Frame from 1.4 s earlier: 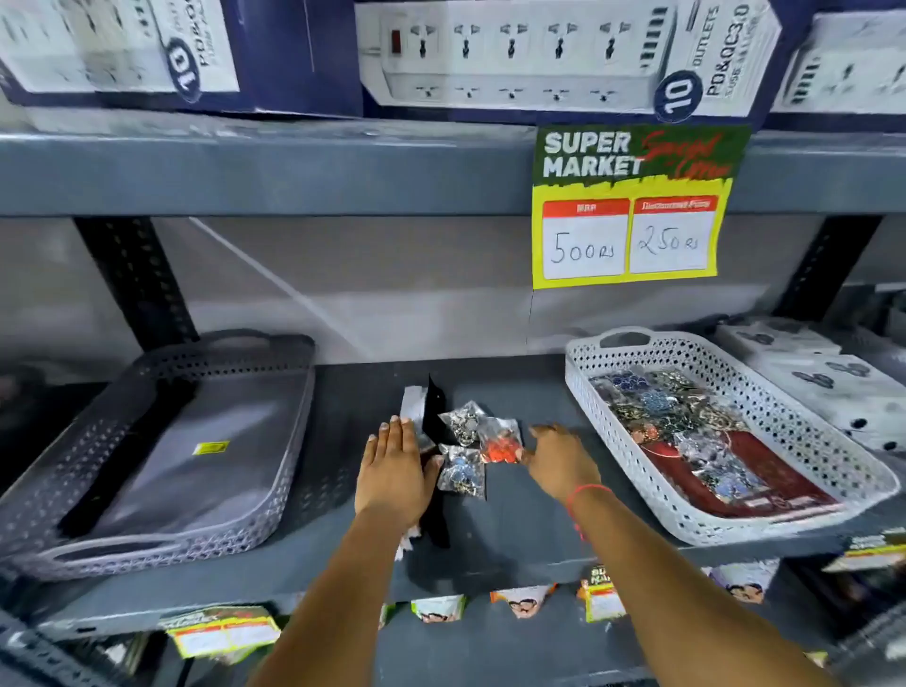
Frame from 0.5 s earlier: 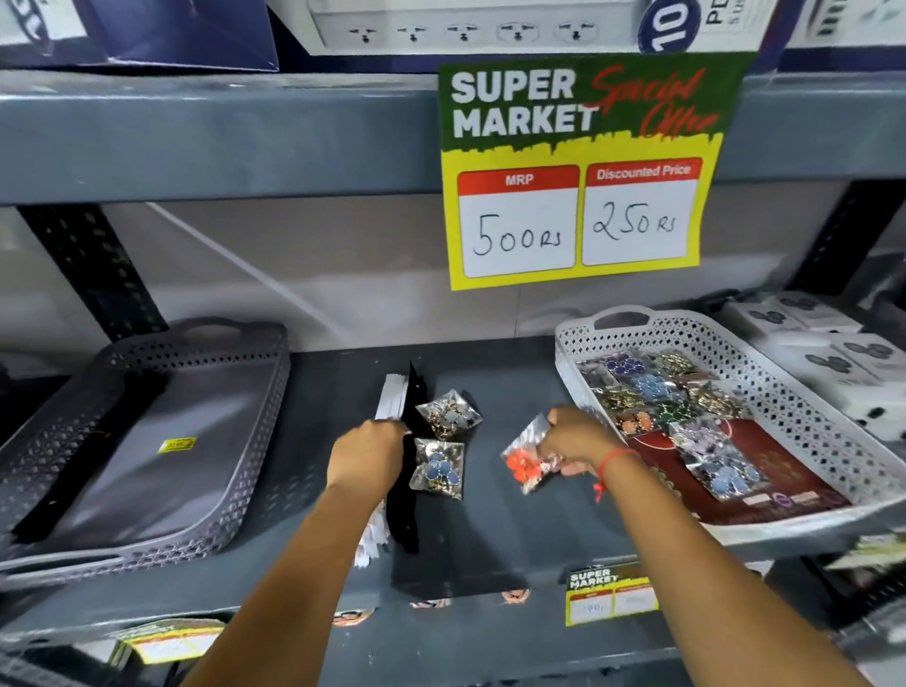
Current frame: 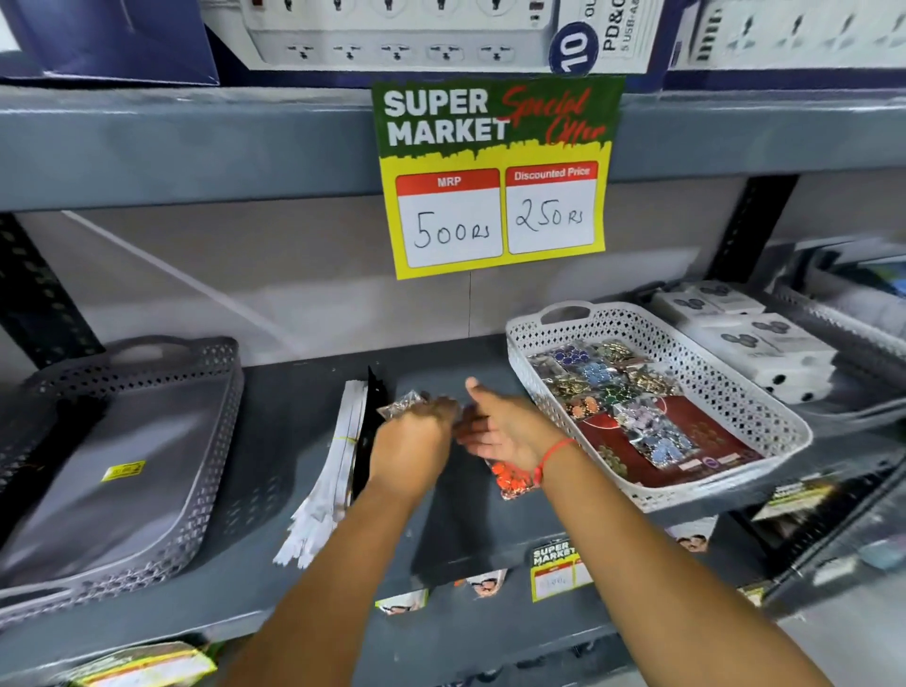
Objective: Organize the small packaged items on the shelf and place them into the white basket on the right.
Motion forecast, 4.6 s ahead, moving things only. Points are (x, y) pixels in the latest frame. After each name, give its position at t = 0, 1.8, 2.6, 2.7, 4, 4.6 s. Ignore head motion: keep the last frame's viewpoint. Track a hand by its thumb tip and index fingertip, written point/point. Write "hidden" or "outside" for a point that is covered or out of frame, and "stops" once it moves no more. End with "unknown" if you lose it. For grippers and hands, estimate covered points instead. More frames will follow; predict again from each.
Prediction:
packet of pale blue flower ornaments: hidden (418, 416) (443, 468) (453, 478) (451, 471) (448, 472)
packet of rose-gold ornaments: (403, 407) (491, 418) stops
bundle of black and white zippers: (340, 467) (340, 467) (340, 467) (340, 467) (267, 471) (270, 477)
left hand: (435, 416)/(451, 400) (401, 408)/(392, 411) (388, 430)/(394, 430) (372, 437)/(376, 438) (247, 493)/(251, 490) (437, 480)/(436, 473)
right hand: (459, 388)/(456, 414) (471, 344)/(469, 359) (469, 463)/(465, 452) (480, 465)/(473, 463) (302, 474)/(285, 483) (467, 467)/(474, 458)

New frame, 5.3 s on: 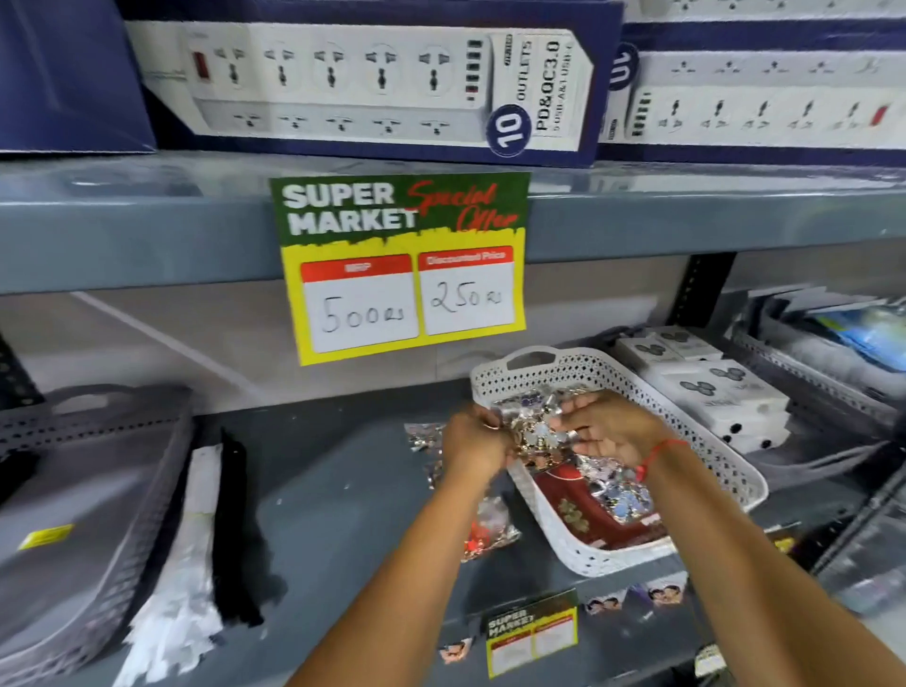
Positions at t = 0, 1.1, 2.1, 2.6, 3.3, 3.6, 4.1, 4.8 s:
packet of orange flower ornaments: (488, 530) (467, 527) (583, 516) (574, 511) stops
packet of pale blue flower ornaments: (535, 429) (556, 478) (556, 478) (556, 478) (556, 478) hidden hidden hidden
packet of rose-gold ornaments: (436, 470) (436, 470) (436, 470) (432, 475) (589, 399) (625, 430) hidden hidden
small packet of blue and gold ornaments: (425, 436) (425, 436) (425, 436) (425, 436) (425, 436) (425, 436) (426, 428) (445, 399)
left hand: (509, 440)/(506, 427) (444, 528)/(451, 518) (557, 488)/(548, 469) (415, 484)/(424, 482) (574, 420)/(578, 416) (605, 450)/(594, 433) (411, 411)/(407, 410) (428, 404)/(430, 389)
right hand: (551, 433)/(556, 420) (490, 521)/(489, 477) (604, 494)/(587, 470) (464, 466)/(460, 448) (618, 390)/(610, 390) (657, 432)/(645, 428) (445, 403)/(439, 398) (474, 384)/(481, 358)

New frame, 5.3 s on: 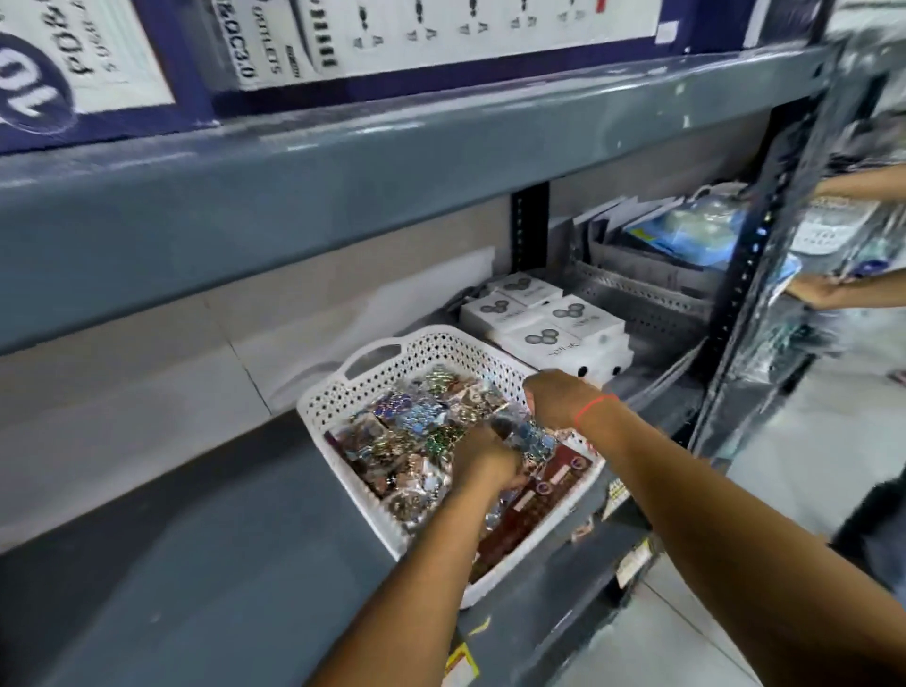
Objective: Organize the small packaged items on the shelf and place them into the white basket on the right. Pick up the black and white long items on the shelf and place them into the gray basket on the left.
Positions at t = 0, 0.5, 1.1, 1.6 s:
left hand: (511, 456)/(503, 440) (304, 461)/(311, 457) outside outside
right hand: (543, 405)/(535, 401) (382, 383)/(376, 375) outside outside

